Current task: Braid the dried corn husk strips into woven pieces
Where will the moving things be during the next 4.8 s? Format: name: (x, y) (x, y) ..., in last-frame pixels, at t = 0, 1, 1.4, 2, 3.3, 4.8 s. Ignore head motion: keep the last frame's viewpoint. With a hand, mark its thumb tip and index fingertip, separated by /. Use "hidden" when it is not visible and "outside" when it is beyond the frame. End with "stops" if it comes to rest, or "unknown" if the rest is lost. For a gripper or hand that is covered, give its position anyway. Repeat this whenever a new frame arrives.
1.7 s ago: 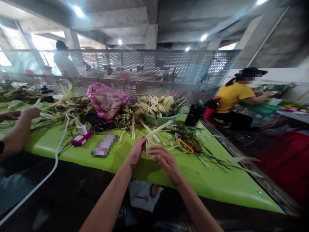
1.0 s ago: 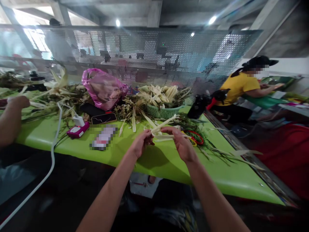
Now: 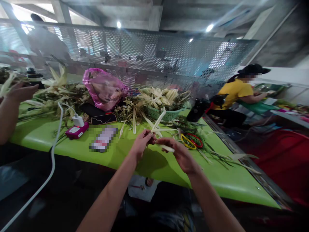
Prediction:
pale braided corn husk strips: (154, 133) (152, 134) (153, 132) (155, 134) (155, 135) (144, 132)
left hand: (154, 134)/(154, 134) (157, 139)/(155, 138) (150, 130)/(153, 132) (155, 135)/(157, 135) (158, 138)/(157, 136) (151, 135)/(147, 135)
right hand: (170, 143)/(159, 142) (149, 140)/(145, 139) (155, 148)/(150, 146) (160, 136)/(156, 129) (163, 136)/(161, 130) (143, 138)/(137, 131)

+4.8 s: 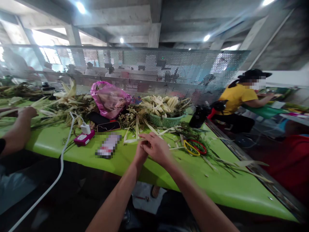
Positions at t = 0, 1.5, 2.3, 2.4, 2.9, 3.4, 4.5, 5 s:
pale braided corn husk strips: (146, 139) (149, 141) (158, 143) (157, 143) (157, 141) (154, 142) (158, 144) (156, 143)
left hand: (153, 142)/(149, 142) (150, 138)/(150, 138) (158, 146)/(156, 145) (158, 146)/(156, 145) (159, 145)/(156, 143) (155, 141)/(151, 141) (163, 149)/(162, 146) (161, 147)/(158, 147)
right hand: (145, 145)/(140, 138) (159, 147)/(155, 144) (162, 142)/(161, 142) (162, 142)/(159, 142) (161, 143)/(160, 141) (163, 142)/(159, 144) (161, 143)/(163, 144) (169, 141)/(166, 137)

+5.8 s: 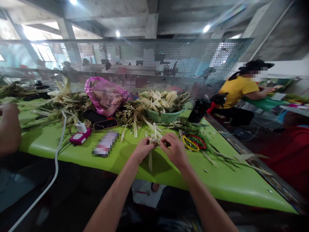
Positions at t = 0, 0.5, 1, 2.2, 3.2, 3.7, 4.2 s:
pale braided corn husk strips: (154, 140) (154, 141) (155, 142) (154, 143) (154, 143) (148, 143) (151, 136)
left hand: (159, 144)/(158, 143) (158, 145)/(155, 143) (156, 146)/(154, 146) (157, 147)/(156, 147) (162, 152)/(158, 148) (150, 133)/(150, 135) (149, 135)/(151, 135)
right hand: (162, 142)/(161, 143) (159, 142)/(162, 146) (160, 141)/(161, 144) (157, 142)/(159, 145) (155, 145)/(150, 144) (151, 149)/(148, 148) (150, 144)/(147, 143)

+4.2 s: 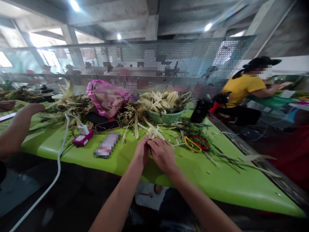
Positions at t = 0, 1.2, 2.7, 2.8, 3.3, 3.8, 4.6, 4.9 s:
pale braided corn husk strips: (152, 137) (157, 141) (154, 141) (155, 141) (158, 142) (159, 141) (155, 140) (154, 141)
left hand: (150, 136)/(152, 136) (158, 140)/(159, 141) (153, 137)/(156, 140) (153, 137)/(156, 141) (156, 140)/(159, 143) (158, 140)/(161, 143) (153, 138)/(159, 144) (154, 139)/(156, 139)
right hand: (151, 146)/(147, 144) (160, 138)/(159, 139) (159, 146)/(160, 147) (160, 145)/(161, 147) (163, 139)/(160, 141) (161, 136)/(165, 144) (159, 133)/(159, 132) (159, 143)/(160, 142)

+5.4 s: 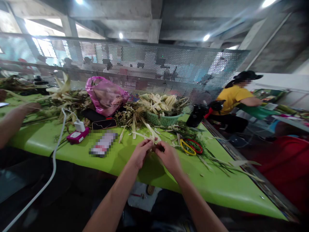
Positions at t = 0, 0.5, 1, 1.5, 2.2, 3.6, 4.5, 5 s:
pale braided corn husk strips: (154, 142) (152, 143) (155, 144) (157, 146) (155, 143) (161, 148) (153, 142) (149, 139)
left hand: (154, 142)/(156, 140) (152, 140)/(153, 139) (155, 143)/(156, 140) (159, 147)/(156, 147) (154, 143)/(154, 143) (161, 151)/(159, 150) unknown
right hand: (154, 148)/(155, 150) (155, 152)/(156, 154) (158, 145)/(157, 141) (161, 143)/(160, 143) (156, 147)/(157, 150) (164, 145)/(164, 143) (138, 145)/(134, 142) (116, 148)/(108, 151)

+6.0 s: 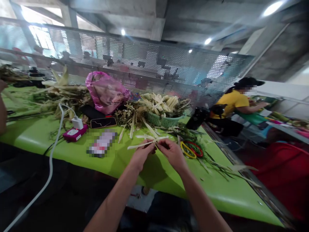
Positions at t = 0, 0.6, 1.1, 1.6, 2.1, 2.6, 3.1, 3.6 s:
pale braided corn husk strips: (155, 141) (158, 143) (161, 148) (161, 145) (157, 144) (155, 142) (155, 140) (155, 144)
left hand: (156, 144)/(155, 143) (156, 143)/(156, 144) (162, 150)/(160, 150) (162, 147)/(160, 146) (162, 147)/(160, 146) (158, 144)/(156, 144) (157, 146)/(157, 143) (154, 141)/(155, 142)
right hand: (157, 144)/(157, 146) (162, 141)/(159, 142) (164, 139)/(165, 141) (166, 139)/(168, 145) (156, 141)/(156, 141) (159, 138)/(155, 137) (157, 142)/(155, 136) (158, 147)/(158, 146)

